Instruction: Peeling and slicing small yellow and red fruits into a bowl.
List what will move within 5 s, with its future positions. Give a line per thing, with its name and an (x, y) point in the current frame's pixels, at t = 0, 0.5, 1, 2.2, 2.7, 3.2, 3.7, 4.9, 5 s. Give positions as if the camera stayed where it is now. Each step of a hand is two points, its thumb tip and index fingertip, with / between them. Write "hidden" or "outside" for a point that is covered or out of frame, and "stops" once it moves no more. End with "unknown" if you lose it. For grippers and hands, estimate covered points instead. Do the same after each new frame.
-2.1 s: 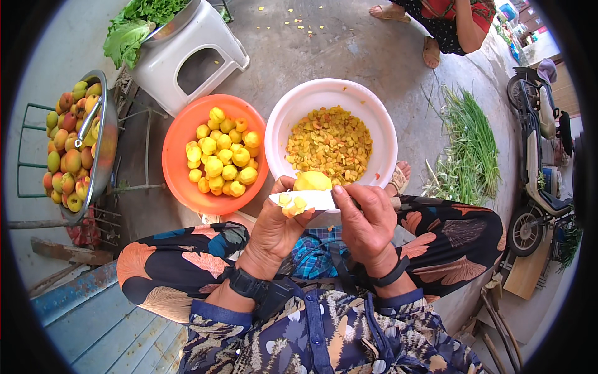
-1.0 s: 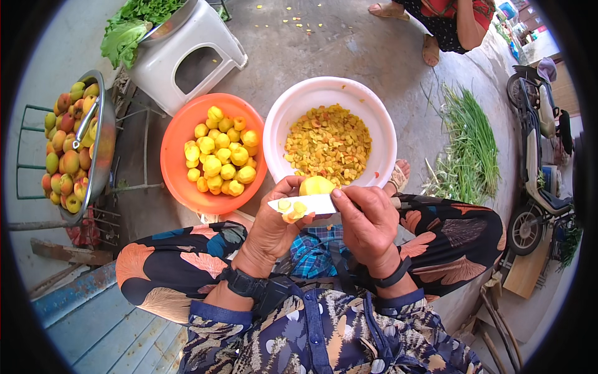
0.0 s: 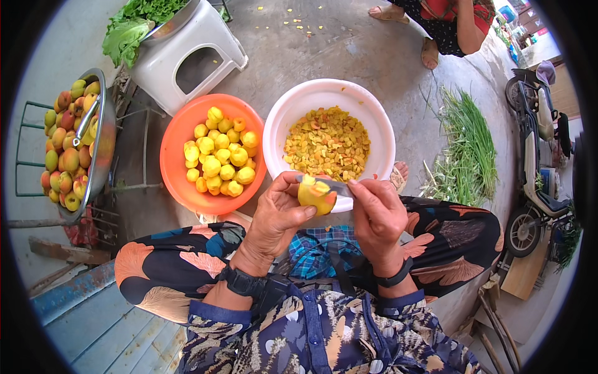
small paring knife: (336, 187) (324, 201) (344, 184) (312, 205) (314, 204) (318, 207) (345, 184) (356, 169) (356, 170)
peeled yellow fruit: (317, 197) (315, 193) (313, 192) (312, 186) (315, 190) (313, 192) (317, 201) stops
left hand: (315, 208)/(307, 171) (316, 212)/(305, 175) (311, 214)/(302, 171) (295, 185)/(301, 170) (287, 196)/(298, 178) (288, 201)/(297, 176) (305, 206)/(306, 177) (304, 215)/(304, 175) (304, 213)/(303, 174)
right hand: (357, 194)/(353, 180) (349, 205)/(344, 186) (363, 191)/(361, 178) (338, 209)/(332, 189) (339, 212)/(333, 188) (345, 212)/(338, 190) (363, 192)/(360, 177) (375, 181)/(372, 170) (374, 181)/(371, 171)

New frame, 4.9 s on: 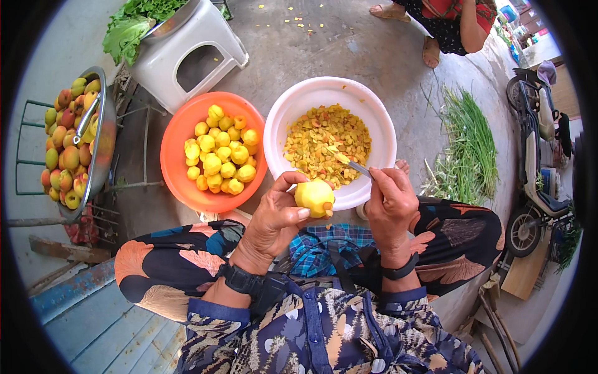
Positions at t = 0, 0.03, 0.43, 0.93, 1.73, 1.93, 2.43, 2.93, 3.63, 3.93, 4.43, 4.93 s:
small paring knife: (357, 167) (357, 168) (328, 195) (341, 175) (342, 176) (349, 173) (354, 161) (329, 153) (331, 155) (331, 155) (347, 155) (362, 184)
peeled yellow fruit: (315, 197) (315, 196) (302, 184) (296, 177) (232, 168) stops
red and yellow fruit: hidden hidden hidden hidden hidden hidden hidden (64, 207) (73, 190) (62, 198) (252, 166) (318, 183)
left hand: (305, 213)/(305, 173) (305, 211)/(305, 172) (296, 194)/(289, 165) (289, 180)/(294, 159) (308, 176)/(305, 154) (332, 188)/(328, 155) (273, 152)/(269, 145) (85, 202)/(77, 198) (92, 176)/(83, 176) (50, 207)/(61, 179) (263, 188)/(251, 133) (323, 209)/(319, 163)
right hand: (376, 179)/(373, 168) (375, 180)/(372, 169) (351, 198)/(347, 191) (353, 192)/(353, 187) (361, 184)/(359, 170) (368, 183)/(367, 169) (371, 178)/(368, 165) (353, 170)/(347, 159) (351, 169)/(348, 159) (348, 172)/(345, 163) (358, 175)/(356, 154) (399, 196)/(383, 171)

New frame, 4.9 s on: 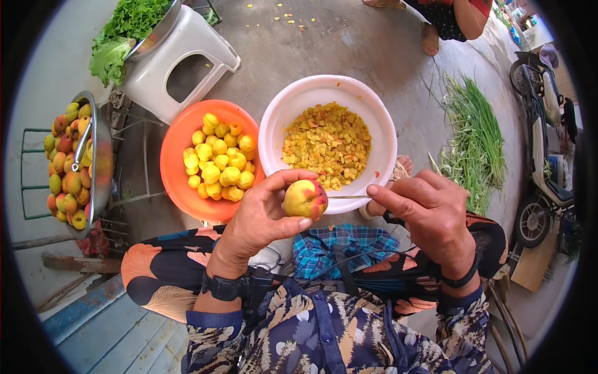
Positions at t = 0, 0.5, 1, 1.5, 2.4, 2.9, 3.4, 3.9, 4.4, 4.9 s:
small paring knife: (353, 196) (341, 201) (329, 208) (328, 212) (335, 209) (331, 203) (320, 207) (333, 191) (329, 201) (327, 197)
red and yellow fruit: (306, 200) (304, 206) (291, 212) (291, 217) (289, 206) (285, 198) (278, 193) (286, 188) (283, 191) (281, 189)
left hand: (314, 223)/(310, 173) (310, 227)/(316, 180) (301, 230)/(306, 186) (302, 236)/(306, 192) (303, 227)/(300, 183) (308, 219)/(287, 172) (307, 205)/(273, 167) (299, 211)/(287, 163) (304, 218)/(280, 169) (303, 216)/(275, 167)
right hand: (394, 206)/(375, 183) (382, 214)/(358, 188) (373, 220)/(345, 194) (369, 221)/(343, 200) (368, 210)/(340, 196) (355, 215)/(335, 192) (340, 218)/(324, 194) (361, 202)/(342, 181) (352, 214)/(334, 191) (359, 207)/(337, 187)

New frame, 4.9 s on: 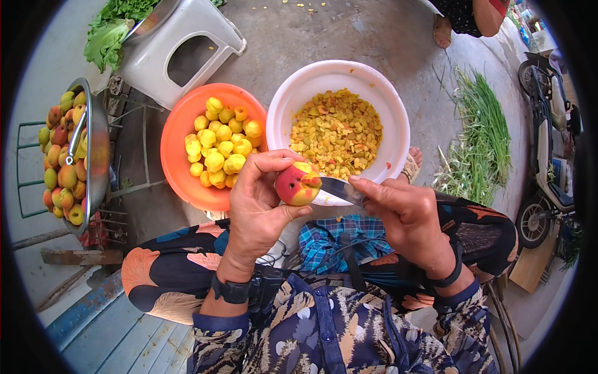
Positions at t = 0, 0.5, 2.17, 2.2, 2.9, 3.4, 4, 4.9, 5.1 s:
small paring knife: (343, 191) (340, 194) (332, 176) (333, 177) (324, 198) (333, 184) (354, 170) (350, 191) (344, 193)
red and yellow fruit: (297, 183) (293, 178) (297, 173) (298, 175) (316, 182) (317, 191) (313, 185) (303, 187) (302, 186)
left hand: (318, 211)/(288, 158) (311, 197)/(287, 162) (304, 187)/(292, 143) (305, 188)/(294, 144) (318, 201)/(310, 158) (325, 208)/(315, 167) (319, 209)/(305, 156) (312, 207)/(304, 153) (311, 208)/(303, 155)
right hand: (375, 202)/(355, 180) (356, 210)/(341, 183) (369, 199)/(353, 169) (369, 199)/(354, 168) (358, 207)/(354, 182) (366, 202)/(362, 173) (379, 184)/(371, 164) (389, 198)/(365, 178) (382, 203)/(358, 180)

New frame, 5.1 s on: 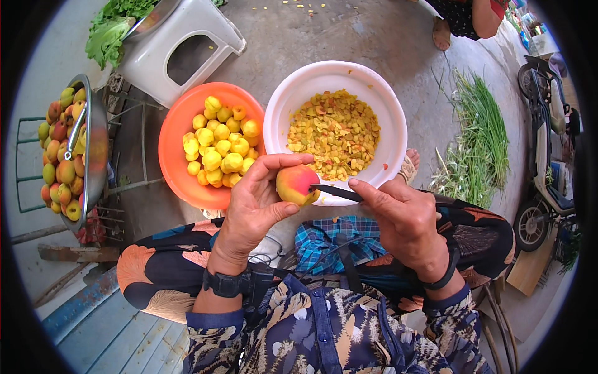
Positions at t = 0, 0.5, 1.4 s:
small paring knife: (340, 193) (337, 193) (320, 191)
left hand: (306, 206)/(299, 154) (308, 204)/(295, 155) (311, 208)/(279, 160)
right hand: (378, 203)/(354, 179) (366, 205)/(348, 182) (352, 216)/(338, 181)

